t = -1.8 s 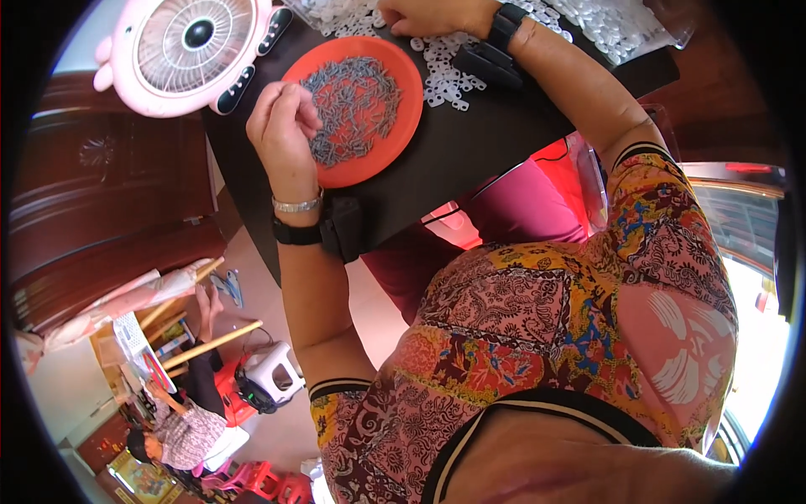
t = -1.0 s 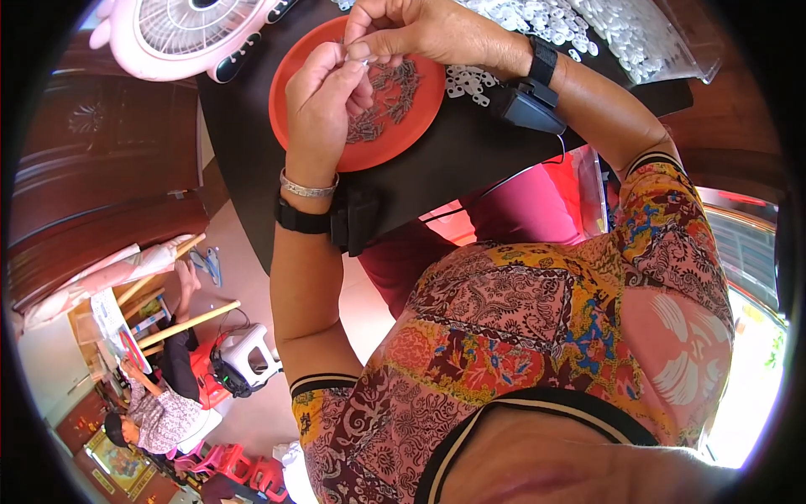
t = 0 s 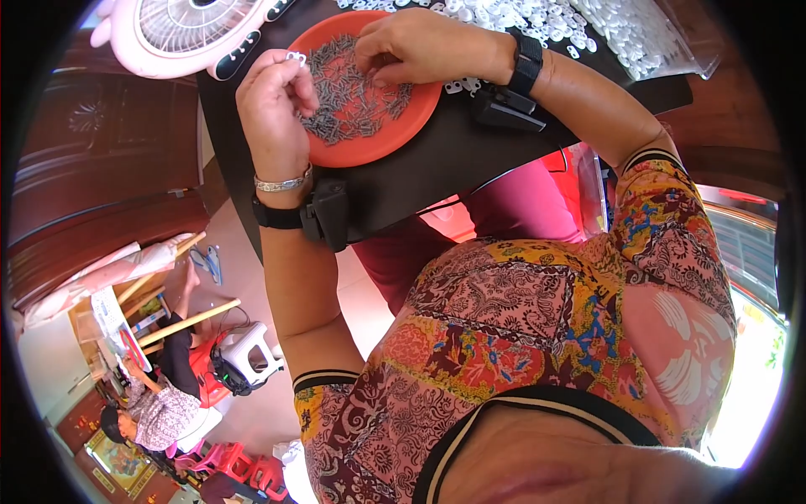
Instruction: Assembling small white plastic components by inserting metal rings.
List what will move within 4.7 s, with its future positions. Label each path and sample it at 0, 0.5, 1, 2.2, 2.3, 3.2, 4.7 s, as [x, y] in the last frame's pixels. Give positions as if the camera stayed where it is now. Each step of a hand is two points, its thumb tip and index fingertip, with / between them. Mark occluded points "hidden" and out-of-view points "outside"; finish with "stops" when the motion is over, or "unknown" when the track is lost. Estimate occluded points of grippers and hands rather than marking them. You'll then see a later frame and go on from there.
white plastic two-hole piece: [296, 58] [312, 61] [335, 67] [351, 70] [351, 69] [307, 63] [337, 61]
left hand: [288, 62]/[303, 67] [306, 64]/[317, 76] [328, 70]/[336, 83] [345, 73]/[349, 89] [346, 72]/[348, 90] [299, 67]/[310, 74] [328, 64]/[347, 67]
right hand: [373, 73]/[360, 61] [377, 58]/[373, 46] [347, 54]/[363, 56] [349, 56]/[377, 56] [349, 56]/[376, 54] outside [349, 61]/[339, 59]

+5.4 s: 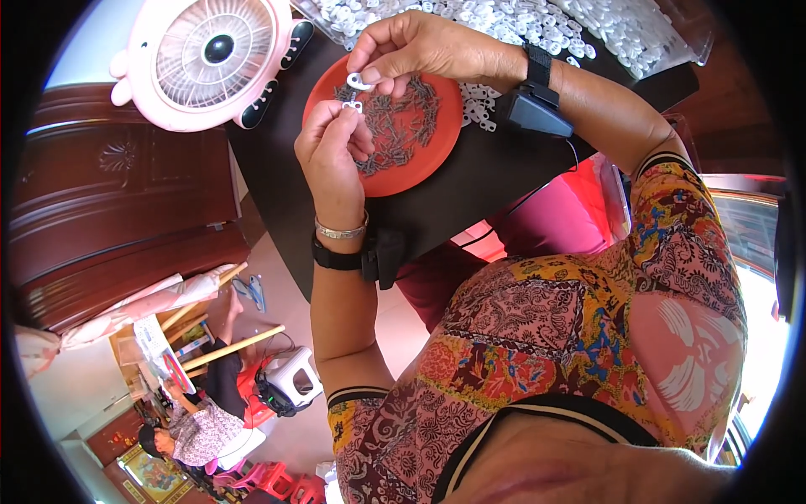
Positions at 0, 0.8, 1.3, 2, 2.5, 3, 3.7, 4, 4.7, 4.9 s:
white plastic two-hole piece: [353, 107] [358, 108] [359, 111] [360, 111] [363, 108] [356, 99] [362, 109] [363, 106] [346, 77] hidden
white plastic oval cap: [360, 82] [361, 88] [362, 89] [363, 89] [362, 97] [356, 95] [362, 105] [363, 102] [346, 74] hidden
right hand: [362, 77]/[355, 77] [363, 85]/[355, 85] [362, 85]/[356, 85] [362, 86]/[355, 85] [364, 94]/[358, 93] [370, 115]/[351, 100] [375, 124]/[355, 104] [373, 121]/[354, 105] [364, 78]/[349, 55] unknown

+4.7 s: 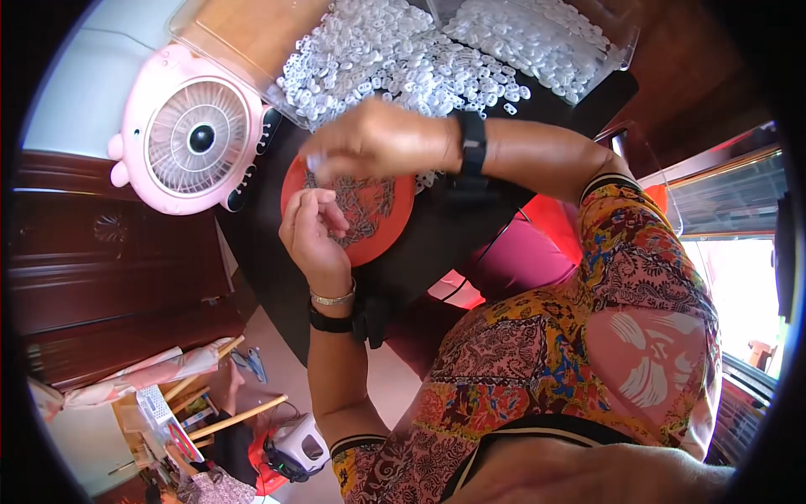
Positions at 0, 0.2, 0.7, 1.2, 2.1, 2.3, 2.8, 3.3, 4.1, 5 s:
white plastic two-hole piece: hidden hidden hidden [343, 154] [324, 188] [326, 189] [305, 194] hidden hidden [313, 189]
left hand: [306, 194]/[327, 197] [304, 190]/[325, 192] [308, 188]/[327, 192] [332, 182]/[344, 182] [320, 191]/[331, 197] [321, 192]/[331, 199] [301, 196]/[311, 197] unknown
right hand: [328, 163]/[313, 144] outside [379, 101]/[378, 96] [339, 151]/[332, 147] [396, 126]/[389, 115] [398, 116]/[388, 108] [367, 115]/[360, 104] [367, 113]/[368, 105] [360, 127]/[355, 124] [371, 112]/[368, 104]

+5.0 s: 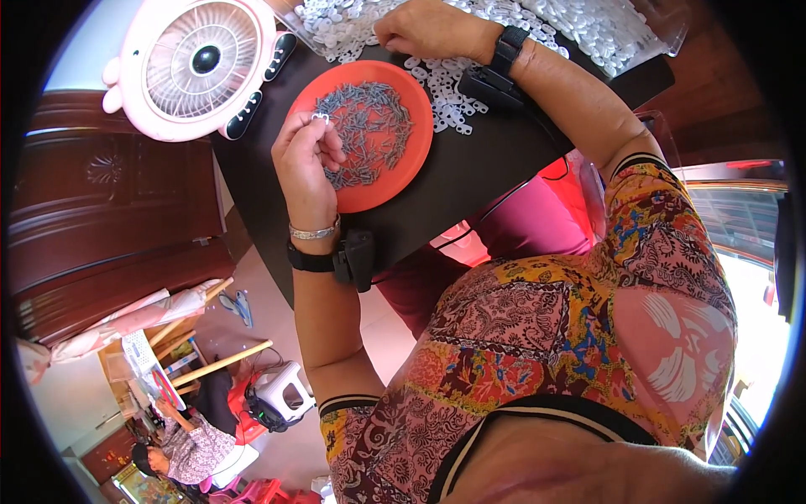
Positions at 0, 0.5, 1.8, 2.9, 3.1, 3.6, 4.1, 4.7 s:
white plastic two-hole piece: [321, 117] [320, 119] [315, 119] [326, 115] [324, 115] [327, 114] [343, 114] [348, 114]
left hand: [317, 120]/[329, 124] [314, 122]/[326, 127] [310, 120]/[322, 125] [320, 118]/[335, 122] [321, 118]/[331, 122] [320, 117]/[334, 120] [341, 116]/[352, 122] [345, 116]/[358, 121]
right hand: [393, 47]/[390, 39] [397, 47]/[389, 41] [386, 121]/[381, 114] [368, 111]/[355, 109] [361, 106]/[344, 108] [349, 101]/[359, 102] stops

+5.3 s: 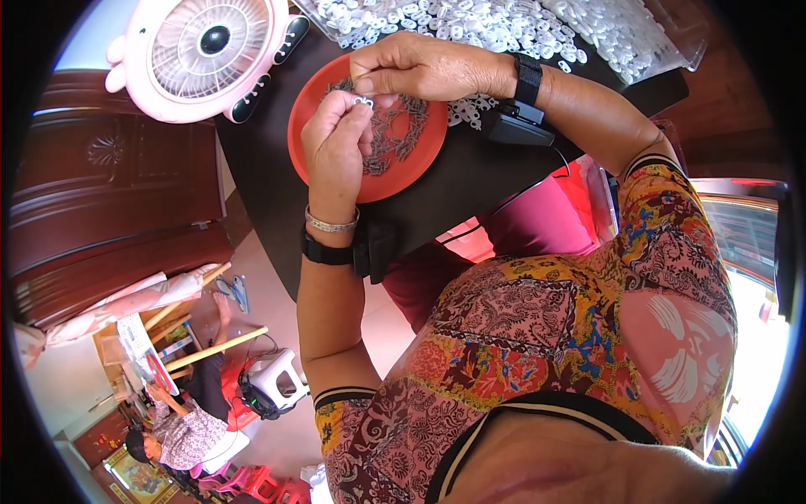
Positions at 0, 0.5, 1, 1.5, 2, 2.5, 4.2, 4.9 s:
left hand: [362, 104]/[371, 115] [363, 105]/[369, 113] [358, 105]/[368, 116] [357, 105]/[364, 121] [349, 104]/[355, 115] [355, 107]/[364, 119] [327, 162]/[326, 163] [344, 188]/[352, 188]
right hand: [358, 89]/[378, 95] [357, 90]/[373, 97] [355, 91]/[372, 99] [352, 96]/[368, 103] [351, 72]/[357, 83] [352, 96]/[363, 99] unknown

